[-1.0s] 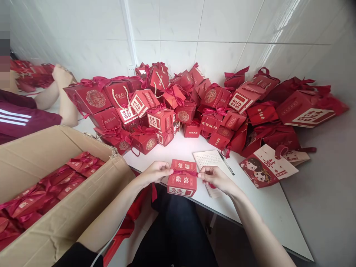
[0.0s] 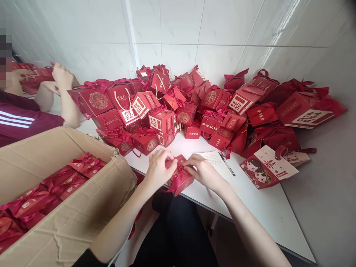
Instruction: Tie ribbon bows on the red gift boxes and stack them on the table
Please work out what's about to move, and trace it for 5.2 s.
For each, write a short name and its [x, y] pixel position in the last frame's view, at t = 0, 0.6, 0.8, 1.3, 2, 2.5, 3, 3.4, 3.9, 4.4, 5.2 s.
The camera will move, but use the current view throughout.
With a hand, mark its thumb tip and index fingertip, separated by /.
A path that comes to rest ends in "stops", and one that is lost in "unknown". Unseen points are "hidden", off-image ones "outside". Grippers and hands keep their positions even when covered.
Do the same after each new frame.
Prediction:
small red gift box: [180, 177] [181, 177] [181, 177] [181, 177] [183, 178] [182, 178] [184, 178] [184, 178] [185, 179] [184, 178] [188, 176]
red satin ribbon: [180, 170] [179, 172] [180, 172] [181, 165] [182, 169] [182, 167] [185, 166] [186, 164] stops
left hand: [174, 159]/[173, 161] [177, 168]/[177, 170] [177, 167]/[178, 169] [177, 165]/[179, 167] [180, 162]/[182, 166] [179, 162]/[181, 166] [181, 170]/[183, 169] [181, 164]/[181, 164] [182, 165]/[182, 166] [180, 164]/[180, 164] [167, 151]/[167, 147]
right hand: [186, 166]/[183, 167] [185, 169]/[185, 169] [185, 169]/[184, 170] [186, 167]/[185, 168] [188, 164]/[188, 168] [187, 169]/[185, 169] [189, 169]/[191, 167] [190, 164]/[193, 167] [190, 159]/[196, 168] [200, 159]/[198, 165] [199, 161]/[206, 166]

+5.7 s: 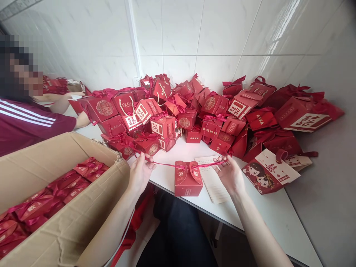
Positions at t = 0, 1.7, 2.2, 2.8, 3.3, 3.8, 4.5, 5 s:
red satin ribbon: [188, 167] [182, 169] [183, 168] [199, 162] [200, 125] [199, 126] [194, 137] [198, 134]
right hand: [226, 155]/[225, 160] [205, 141]/[202, 142] [204, 136]/[202, 140] [219, 125]/[215, 133] [200, 127]/[210, 126] [201, 126]/[207, 115] [196, 139]/[199, 140] [200, 135]/[199, 126]

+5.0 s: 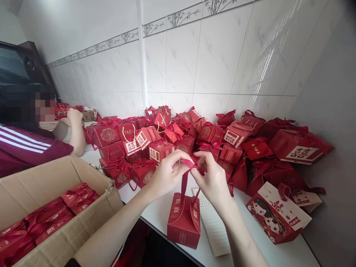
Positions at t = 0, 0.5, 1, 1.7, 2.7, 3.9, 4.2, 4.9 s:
red satin ribbon: [190, 165] [188, 163] [190, 164] [187, 205] [188, 209] [182, 214] [181, 214] [187, 206]
left hand: [191, 163]/[194, 165] [187, 159]/[188, 162] [182, 161]/[184, 164] [146, 188]/[143, 191] [172, 208]/[168, 217] [168, 214]/[165, 227] [172, 218]/[173, 222] [191, 196]/[190, 195]
right hand: [193, 166]/[192, 157] [193, 165]/[187, 157] [199, 160]/[206, 148] [255, 224]/[268, 223] [201, 215]/[207, 225] [191, 210]/[188, 213] [188, 208]/[183, 208] [188, 208]/[196, 207]

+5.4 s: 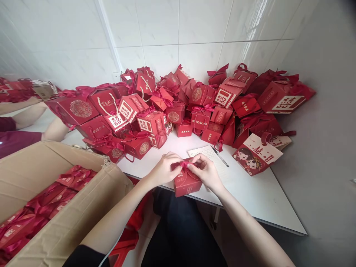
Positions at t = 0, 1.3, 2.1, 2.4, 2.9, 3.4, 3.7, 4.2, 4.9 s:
red satin ribbon: [184, 165] [185, 168] [186, 167] [185, 168] [185, 171] [183, 173] [182, 174] [182, 171] [181, 173]
left hand: [182, 166]/[185, 168] [184, 160]/[185, 170] [182, 160]/[181, 168] [184, 160]/[179, 172] [178, 170]/[179, 178] [174, 177]/[174, 185] [177, 179]/[177, 183] [176, 173]/[179, 177] [171, 176]/[174, 183]
right hand: [187, 164]/[193, 165] [189, 170]/[188, 169] [191, 169]/[187, 171] [191, 170]/[187, 172] [197, 170]/[190, 173] [196, 170]/[200, 177] [189, 172]/[195, 181] [189, 169]/[193, 175] [193, 168]/[198, 171]

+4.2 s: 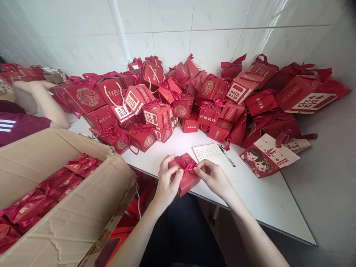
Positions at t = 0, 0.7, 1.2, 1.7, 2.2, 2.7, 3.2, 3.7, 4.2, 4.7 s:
small red gift box: [187, 175] [187, 176] [189, 178] [189, 177] [191, 175] [190, 173] [193, 170] [192, 168] [194, 172] [194, 172]
red satin ribbon: [187, 167] [186, 170] [189, 169] [190, 169] [192, 167] [191, 165] [194, 164] [194, 162] [198, 169] [195, 169]
left hand: [180, 169]/[183, 173] [175, 172]/[178, 179] [178, 169]/[175, 177] [178, 165]/[177, 174] [184, 154]/[181, 158] [181, 173]/[180, 159] [183, 162]/[188, 161] [182, 149]/[183, 151] [192, 165]/[193, 165] [192, 166]/[193, 167]
right hand: [194, 166]/[197, 172] [199, 166]/[203, 169] [203, 166]/[209, 175] [201, 169]/[207, 179] [197, 181]/[200, 194] [198, 186]/[198, 193] [189, 178]/[198, 176] [195, 178]/[198, 188] [194, 185]/[199, 198] [211, 172]/[216, 187]

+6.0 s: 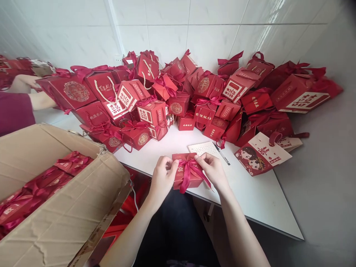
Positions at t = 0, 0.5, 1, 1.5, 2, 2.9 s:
left hand: [177, 160]/[174, 167] [175, 163]/[174, 170] [176, 157]/[172, 170] [169, 159]/[168, 167] [181, 165]/[182, 166] [178, 165]/[182, 164]
right hand: [196, 155]/[201, 165] [200, 158]/[205, 170] [202, 158]/[206, 173] [212, 161]/[213, 173] [188, 185]/[181, 182] [190, 187]/[184, 188]

